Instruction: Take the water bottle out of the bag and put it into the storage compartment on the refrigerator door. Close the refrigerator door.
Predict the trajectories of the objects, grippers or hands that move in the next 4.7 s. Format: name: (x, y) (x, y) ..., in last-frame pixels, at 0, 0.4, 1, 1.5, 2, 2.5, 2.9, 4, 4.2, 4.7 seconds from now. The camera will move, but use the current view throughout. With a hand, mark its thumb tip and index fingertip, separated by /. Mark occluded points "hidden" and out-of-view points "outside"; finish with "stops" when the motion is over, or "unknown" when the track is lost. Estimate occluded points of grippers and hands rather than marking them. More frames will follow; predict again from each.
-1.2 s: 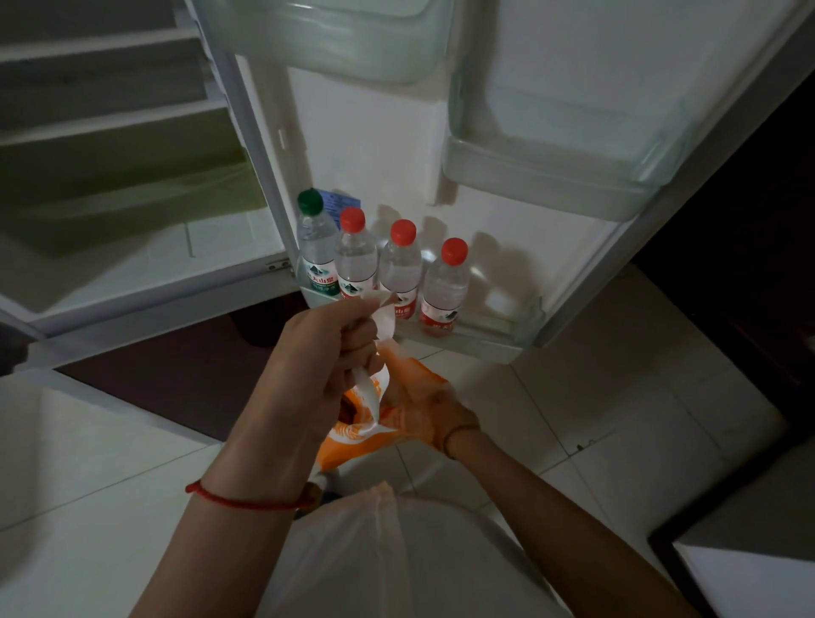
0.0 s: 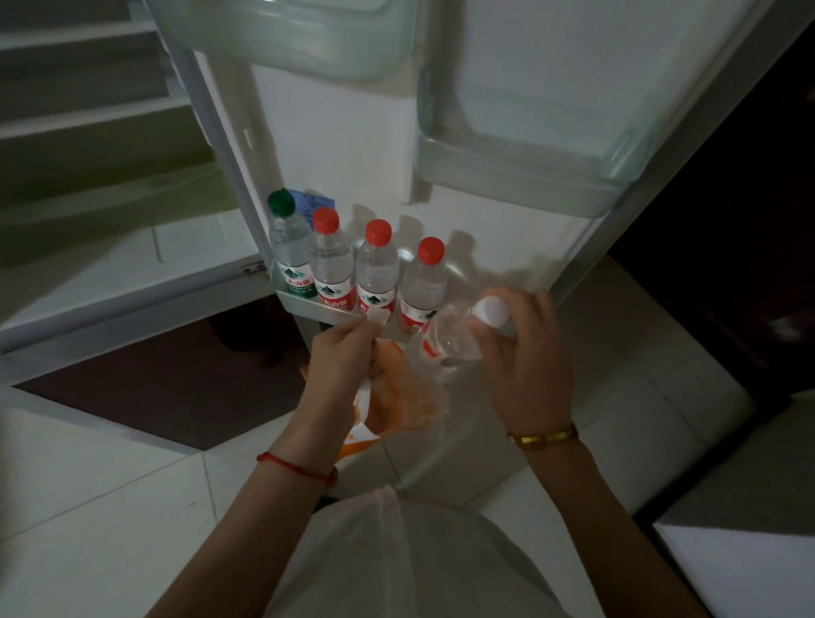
white-capped water bottle: (452, 335) (489, 305) (465, 298) (468, 298) (460, 302) stops
orange and white bag: (388, 398) (390, 396) (404, 409) (372, 400) (340, 420) (268, 455) (209, 473) (233, 494) stops
left hand: (381, 325)/(375, 345) (380, 324)/(390, 336) (367, 330)/(371, 351) (344, 337)/(351, 354) (252, 371)/(265, 385) (125, 433)/(142, 428) (65, 463)/(77, 461) (108, 361)/(103, 305) (138, 347)/(135, 282) (334, 293)/(335, 220)
right hand: (473, 316)/(490, 301) (510, 299)/(521, 273) (475, 267)/(482, 252) (475, 267)/(502, 247) (379, 333)/(380, 330) (262, 364)/(263, 359) (196, 383)/(198, 376) (251, 353)/(261, 322) (286, 339)/(301, 307) (493, 288)/(516, 249)

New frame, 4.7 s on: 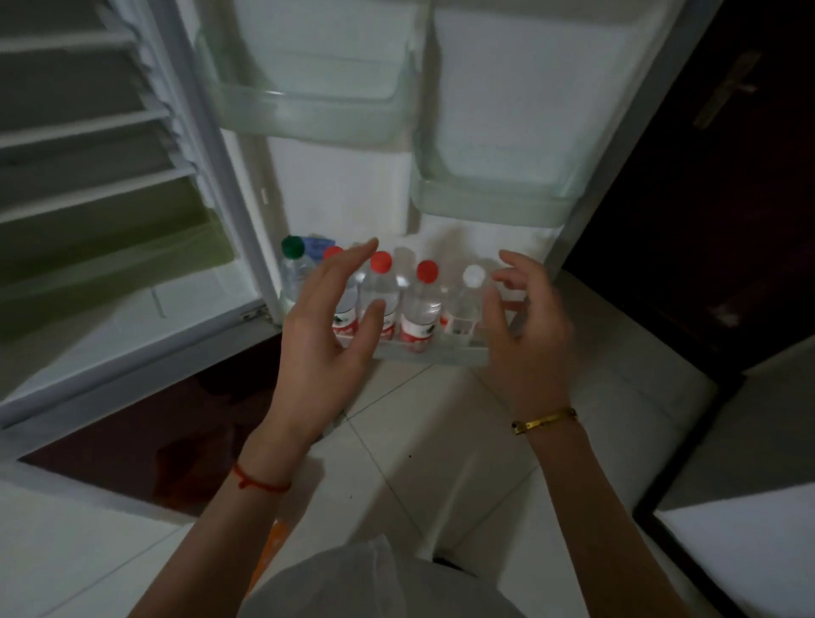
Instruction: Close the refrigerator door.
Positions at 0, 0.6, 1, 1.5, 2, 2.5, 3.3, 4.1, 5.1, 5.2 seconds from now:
maroon upper refrigerator door: (420, 134) (420, 134) (431, 75) (429, 85) (439, 136) (386, 233) outside outside outside outside
left hand: (375, 302)/(370, 247) (575, 229)/(574, 172) (576, 236)/(567, 187) (630, 259)/(637, 206) (660, 344)/(680, 282) (592, 533)/(585, 461) unknown
right hand: (493, 285)/(505, 255) (631, 190)/(659, 154) (617, 167)/(637, 142) (641, 196)/(636, 178) (661, 270)/(659, 274) (603, 445)/(582, 441) outside outside outside outside

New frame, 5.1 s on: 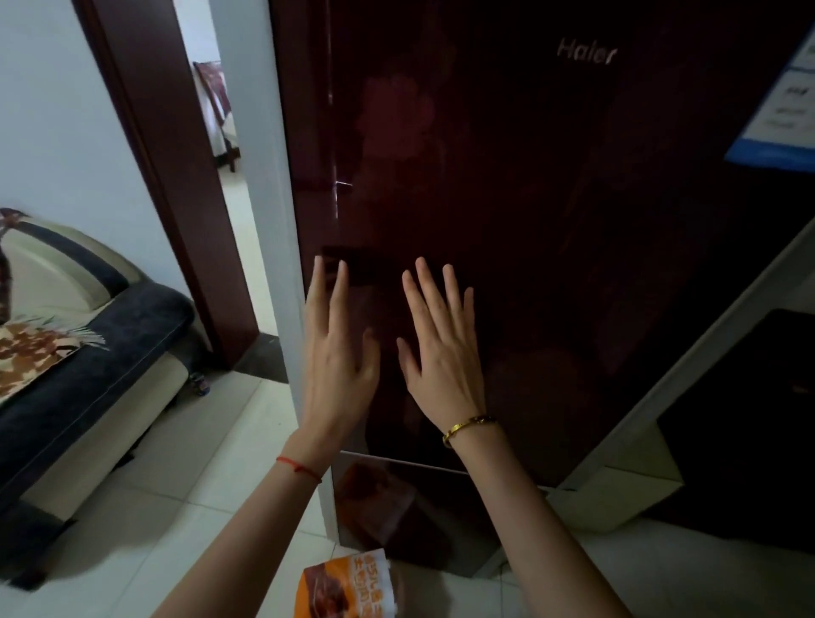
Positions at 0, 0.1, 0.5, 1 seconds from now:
maroon upper refrigerator door: (509, 210) (510, 213) (495, 217) (488, 218)

